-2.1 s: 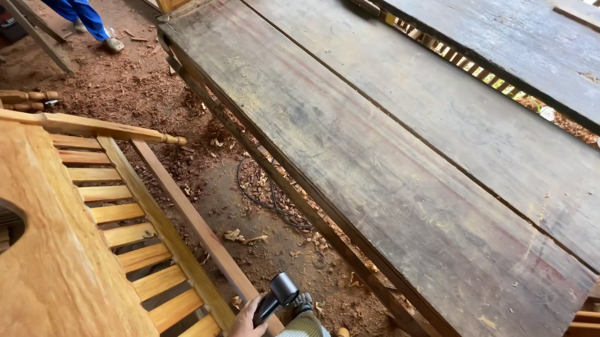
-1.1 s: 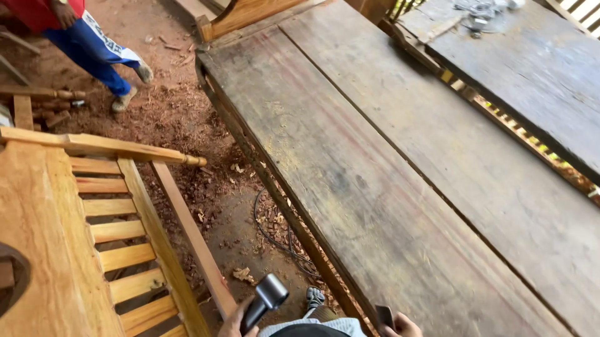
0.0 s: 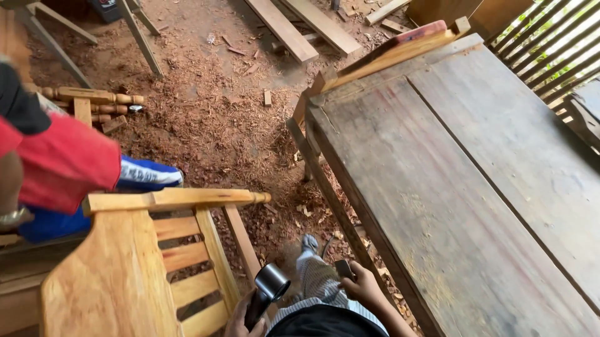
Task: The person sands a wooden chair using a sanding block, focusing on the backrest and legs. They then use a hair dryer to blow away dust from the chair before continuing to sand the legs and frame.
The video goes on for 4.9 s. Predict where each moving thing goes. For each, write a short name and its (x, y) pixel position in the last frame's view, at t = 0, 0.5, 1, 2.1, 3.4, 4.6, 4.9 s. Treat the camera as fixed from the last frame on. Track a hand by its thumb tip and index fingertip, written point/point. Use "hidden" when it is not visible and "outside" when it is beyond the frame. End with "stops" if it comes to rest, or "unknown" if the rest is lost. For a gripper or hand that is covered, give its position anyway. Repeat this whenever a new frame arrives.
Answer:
black and silver handheld blower (hair dryer): (267, 288) (244, 198) (223, 141) (226, 49) outside outside outside
small folded sandpaper pad: (344, 270) (313, 167) (350, 121) (385, 93) outside (277, 29) (282, 26)
left hand: (263, 314)/(255, 287) (234, 232)/(222, 213) (222, 167)/(211, 154) (214, 73)/(218, 59) outside (262, 21)/(287, 13) (264, 34)/(289, 28)
right hand: (342, 278)/(342, 269) (313, 178)/(309, 172) (340, 122)/(348, 114) (380, 91)/(388, 90) outside (269, 19)/(281, 26) (275, 15)/(290, 23)

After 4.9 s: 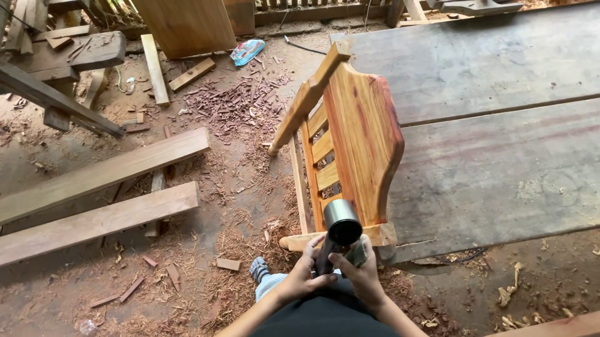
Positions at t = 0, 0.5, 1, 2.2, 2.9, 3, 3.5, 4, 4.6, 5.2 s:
black and silver handheld blower (hair dryer): (338, 230) (393, 201) hidden (440, 159) (440, 152) stops
small folded sandpaper pad: (356, 253) (408, 226) hidden (444, 165) (417, 172) (416, 171) (350, 164) (304, 168) (258, 103) (255, 84)
slatted wooden chair backrest with reddish curved top: (344, 150) (344, 150) (344, 150) (344, 150) (356, 153) (356, 154) (311, 149) (268, 153) (267, 156) (266, 144)
left hand: (333, 277)/(323, 233) (335, 276)/(330, 245) (281, 299)/(273, 285) (260, 334)/(248, 326) (264, 305)/(256, 295) (267, 292)/(259, 280) (294, 206)/(292, 189) (275, 147)/(246, 121) (279, 153)/(243, 124) (277, 151)/(250, 124)
right hand: (333, 256)/(343, 236) (388, 221)/(395, 213) unknown

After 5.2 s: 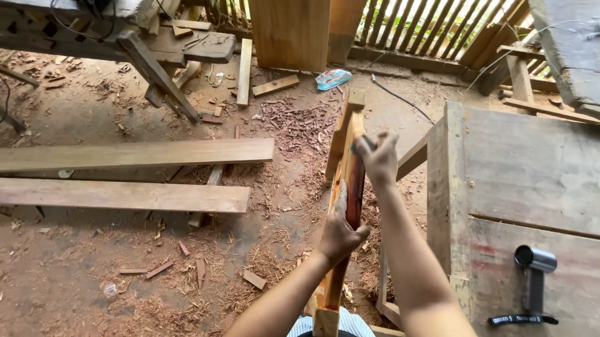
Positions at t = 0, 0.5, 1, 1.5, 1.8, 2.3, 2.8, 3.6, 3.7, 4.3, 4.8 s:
small folded sandpaper pad: (364, 145) (364, 139) (362, 152) (363, 153) (357, 211) (354, 207) (355, 201) (353, 159) (354, 150) (349, 171) (351, 139)
slatted wooden chair backrest with reddish curved top: (346, 201) (345, 198) (344, 197) (345, 197) (343, 198) (340, 195) (339, 196) (335, 198) stops
left hand: (364, 224)/(346, 186) (359, 221)/(338, 180) (361, 221)/(337, 181) (352, 246)/(337, 202) (354, 251)/(343, 206) (350, 248)/(336, 206) (350, 249)/(345, 231) (344, 249)/(336, 220) (344, 249)/(332, 216) (344, 250)/(327, 202) (342, 252)/(329, 206)
right hand: (357, 140)/(378, 138) (357, 134)/(377, 134) (354, 145)/(374, 144) (354, 152)/(378, 147) (349, 197)/(371, 191) (346, 198)/(365, 192) (348, 191)/(366, 187) (349, 155)/(362, 151) (347, 149)/(361, 146) (345, 166)/(358, 164) (347, 133)/(360, 131)

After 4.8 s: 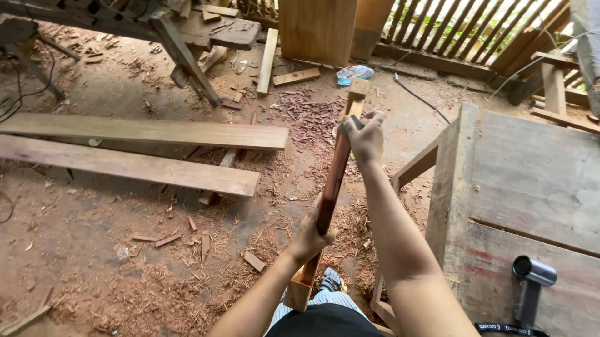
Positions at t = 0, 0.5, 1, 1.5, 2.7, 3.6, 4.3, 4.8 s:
small folded sandpaper pad: (352, 124) (346, 208) (338, 208) (339, 203) (366, 180) (319, 173) (328, 111) (329, 111)
slatted wooden chair backrest with reddish curved top: (333, 187) (335, 193) (330, 196) (333, 195) (317, 187) (323, 191) (318, 187) (317, 179)
left hand: (333, 236)/(324, 190) (320, 281)/(313, 239) (318, 287)/(310, 240) (322, 286)/(309, 243) (301, 276)/(298, 233) (308, 281)/(302, 239) (300, 274)/(298, 230) (306, 261)/(286, 220)
right hand: (348, 119)/(363, 118) (338, 201)/(359, 196) (326, 209)/(353, 203) (324, 202)/(355, 196) (365, 158)/(369, 167) (306, 192)/(323, 163) (331, 114)/(326, 108) (334, 117)/(327, 112)

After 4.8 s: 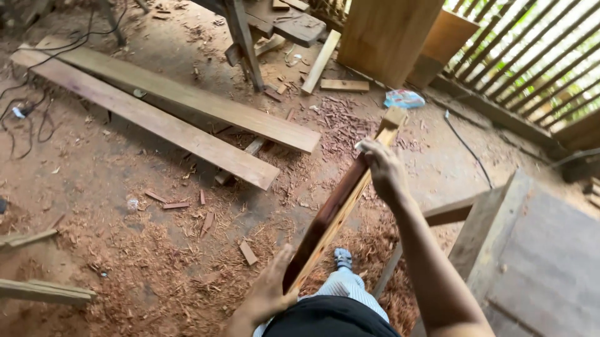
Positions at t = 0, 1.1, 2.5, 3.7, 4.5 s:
small folded sandpaper pad: (363, 145) (389, 169) (398, 153) (401, 147) (397, 150)
slatted wooden chair backrest with reddish curved top: (331, 211) (369, 207) (372, 206) stops
left hand: (297, 289)/(289, 241) (361, 231)/(345, 204) (366, 234)/(352, 208) stops
right hand: (366, 154)/(361, 146) (396, 176)/(391, 160) (405, 157)/(397, 150) (406, 164)/(402, 145) (415, 161)/(393, 153)

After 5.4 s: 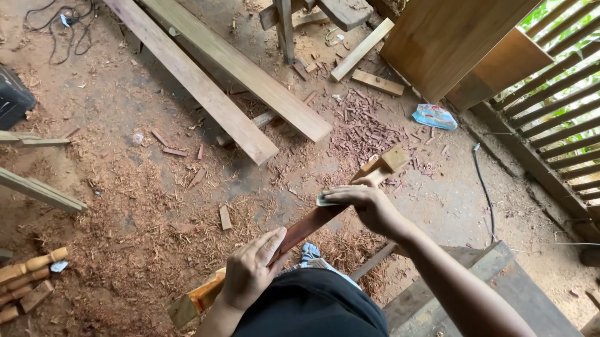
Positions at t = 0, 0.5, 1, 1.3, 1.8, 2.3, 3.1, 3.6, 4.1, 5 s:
small folded sandpaper pad: (326, 199) (333, 182) (352, 181) (356, 175) (371, 175) (369, 176) (363, 185) (372, 173) (363, 181) (349, 188)
right hand: (350, 194)/(329, 193) (354, 193)/(330, 189) (369, 194)/(356, 176) (378, 190)/(361, 178) (378, 192)/(365, 180) (377, 193)/(370, 179) (374, 189)/(368, 176) (376, 183)/(368, 177) (365, 192)/(363, 179) (357, 195)/(347, 187)

